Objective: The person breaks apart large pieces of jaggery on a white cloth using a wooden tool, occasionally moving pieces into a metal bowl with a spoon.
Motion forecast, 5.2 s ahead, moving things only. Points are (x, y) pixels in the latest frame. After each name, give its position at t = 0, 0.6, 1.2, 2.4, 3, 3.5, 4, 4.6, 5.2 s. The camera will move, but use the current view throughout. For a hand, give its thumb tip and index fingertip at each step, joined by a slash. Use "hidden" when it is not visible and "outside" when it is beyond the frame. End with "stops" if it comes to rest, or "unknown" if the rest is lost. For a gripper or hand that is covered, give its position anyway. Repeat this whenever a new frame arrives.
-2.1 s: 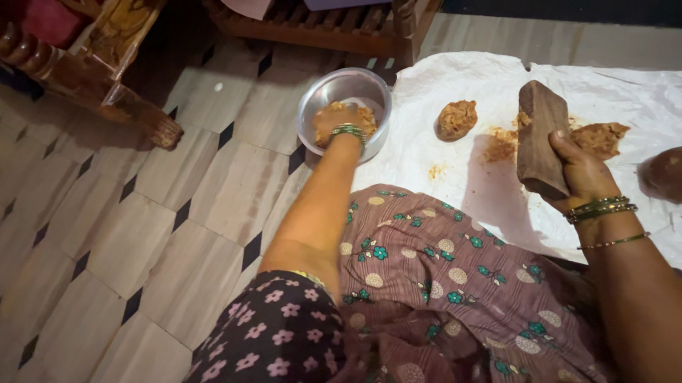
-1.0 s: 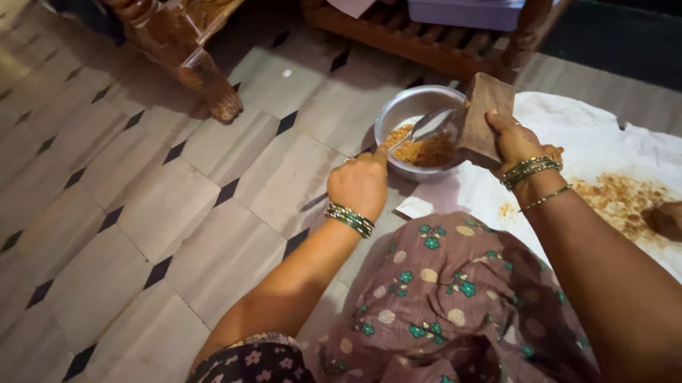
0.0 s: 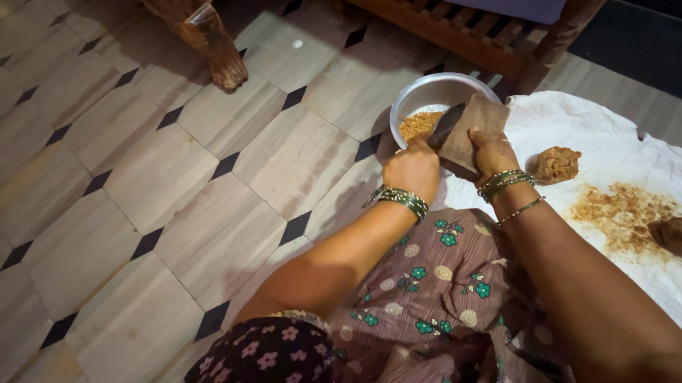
wooden block: (473, 134) (600, 169) outside outside outside stops
metal spoon: (418, 151) (397, 137) (422, 166) stops
broken jaggery chunk: (556, 165) (556, 165) (556, 165) (642, 233) (654, 238) (651, 243) (658, 242) (665, 243) (658, 240)
left hand: (423, 158)/(416, 153) (407, 135)/(404, 130) (548, 158)/(547, 128) (626, 260)/(633, 215) (629, 266)/(649, 212) (629, 266)/(642, 215) (632, 262)/(639, 221) (638, 263)/(636, 227) (628, 268)/(628, 221)
right hand: (474, 127)/(474, 124) (610, 161)/(589, 168) outside outside outside (649, 281)/(652, 250) (655, 285)/(649, 275) (652, 277)/(641, 248) (647, 284)/(638, 248)

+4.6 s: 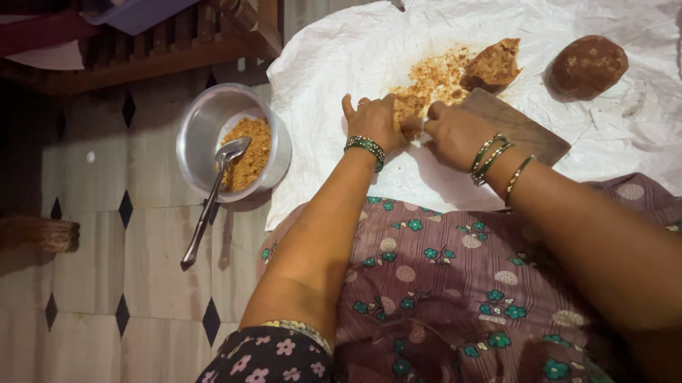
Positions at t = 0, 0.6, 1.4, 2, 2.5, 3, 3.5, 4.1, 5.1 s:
wooden block: (517, 128) (517, 128) (480, 124) (497, 132) (458, 79) (442, 81) (461, 75) (443, 107) (469, 71)
broken jaggery chunk: (407, 115) (403, 116) (393, 105) (369, 106) stops
left hand: (413, 138)/(394, 111) (412, 146)/(390, 108) (401, 137)/(383, 101) (387, 132)/(342, 89) (341, 65)/(354, 77) (331, 67)/(358, 80) (336, 63)/(362, 78) (349, 64)/(370, 82) (418, 76)/(411, 80)
right hand: (427, 142)/(407, 125) (431, 147)/(409, 124) (468, 124)/(472, 122) (508, 160)/(536, 126) (473, 101)/(495, 77) (459, 105)/(474, 77) (477, 105)/(491, 47) (465, 111)/(469, 70) (477, 88)/(498, 23)

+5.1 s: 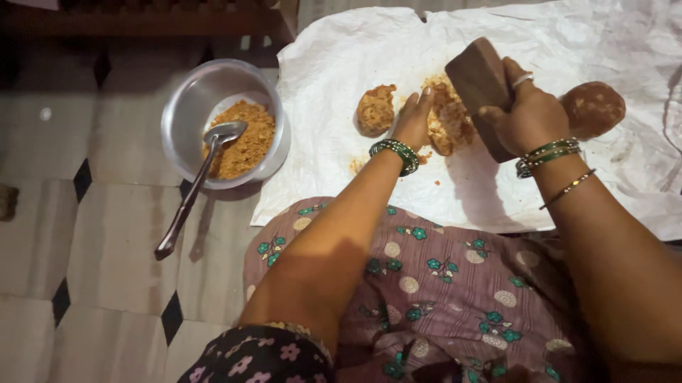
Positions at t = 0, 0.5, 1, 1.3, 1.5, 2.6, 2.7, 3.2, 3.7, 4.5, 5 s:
wooden block: (485, 94) (460, 98) (459, 115) (484, 81) (478, 117) (493, 94) (493, 107) (489, 142) (457, 116) (467, 82) (460, 80)
left hand: (429, 91)/(417, 94) (408, 80)/(408, 92) (406, 75)/(409, 87) (413, 77)/(415, 95) (422, 76)/(422, 107) (441, 95)/(448, 132) (426, 81)/(439, 111) (434, 95)/(426, 113) (423, 78)/(424, 96) (418, 84)/(420, 99) (414, 78)/(418, 96)
right hand: (485, 112)/(513, 59) (469, 121)/(478, 72) (472, 124)/(480, 75) (484, 118)/(509, 59) (484, 129)/(492, 89) (493, 117)/(521, 52) (494, 123)/(516, 61) (487, 148)/(487, 108) (467, 132)/(485, 75) (473, 124)/(496, 64) (471, 110)/(473, 65)

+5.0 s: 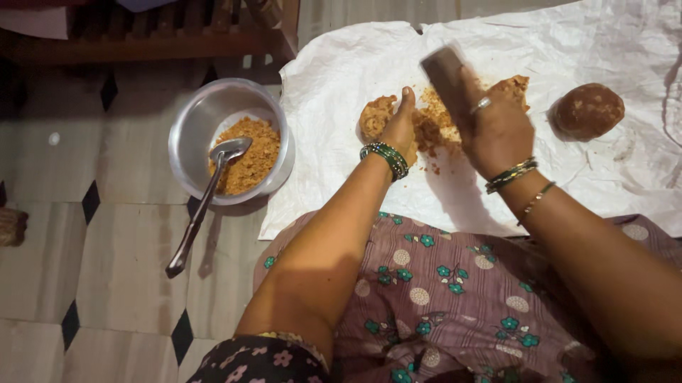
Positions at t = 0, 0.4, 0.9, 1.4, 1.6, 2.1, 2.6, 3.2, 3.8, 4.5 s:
wooden block: (451, 87) (448, 86) (441, 98) (439, 123) (455, 107) (453, 103) (459, 106) (435, 126) (439, 131) (455, 110)
right hand: (463, 116)/(462, 73) (463, 119)/(455, 82) (460, 122)/(445, 84) (459, 134)/(454, 112) (463, 133)/(463, 84) (457, 130)/(466, 73) (461, 134)/(476, 75) (440, 143)/(447, 94) (442, 149)/(446, 97) (459, 139)/(460, 86)

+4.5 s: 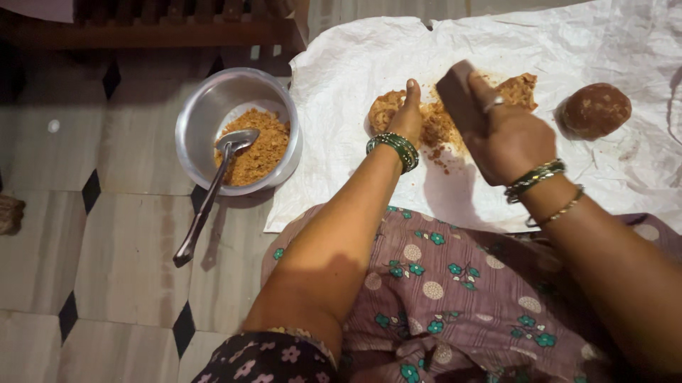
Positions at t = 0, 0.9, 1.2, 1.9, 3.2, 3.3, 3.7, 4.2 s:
wooden block: (467, 110) (483, 104) (458, 137) (456, 138) (488, 133) (495, 130) (478, 118) (485, 119)
broken jaggery chunk: (385, 112) (385, 112) (385, 112) (385, 112) (385, 112) (398, 117) (395, 113) (405, 116)
left hand: (412, 80)/(412, 102) (425, 85)/(434, 97) (411, 74)/(407, 104) (385, 57)/(410, 91) (389, 75)/(368, 80) (392, 94)/(365, 89) (405, 131)/(369, 106) (402, 146)/(380, 106)
right hand: (470, 139)/(474, 85) (482, 127)/(502, 62) (469, 155)/(466, 106) (462, 157)/(463, 103) (495, 139)/(498, 99) (498, 136)/(506, 92) (481, 138)/(490, 85) (483, 135)/(500, 73)

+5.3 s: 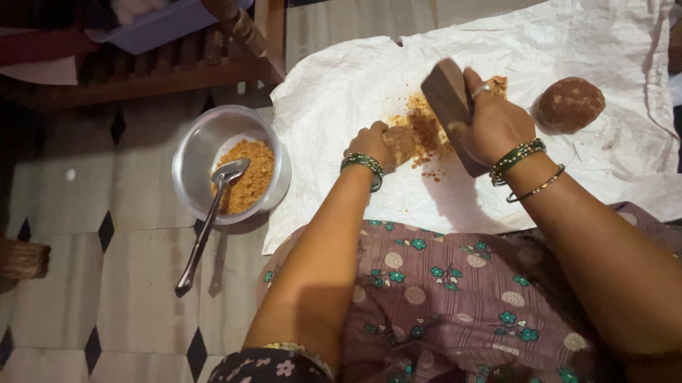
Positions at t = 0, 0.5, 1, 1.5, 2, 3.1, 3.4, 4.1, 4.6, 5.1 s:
wooden block: (452, 110) (439, 117) (435, 112) (438, 97) (430, 109) (417, 86) (396, 136) (405, 117) (407, 134) (399, 131)
left hand: (395, 167)/(383, 133) (396, 166)/(381, 136) (403, 168)/(385, 134) (401, 160)/(377, 135) (392, 163)/(381, 149) (369, 152)/(382, 148) (372, 157)/(385, 152) (370, 150)/(384, 152) (368, 149)/(381, 150) (370, 147)/(387, 154)
right hand: (455, 131)/(474, 68) (443, 137)/(453, 84) (438, 131)/(452, 74) (438, 113)/(456, 49) (432, 129)/(446, 67) (422, 113)/(444, 67) (406, 157)/(400, 106) (414, 148)/(417, 94) (414, 157)/(416, 107) (410, 159)/(407, 112)

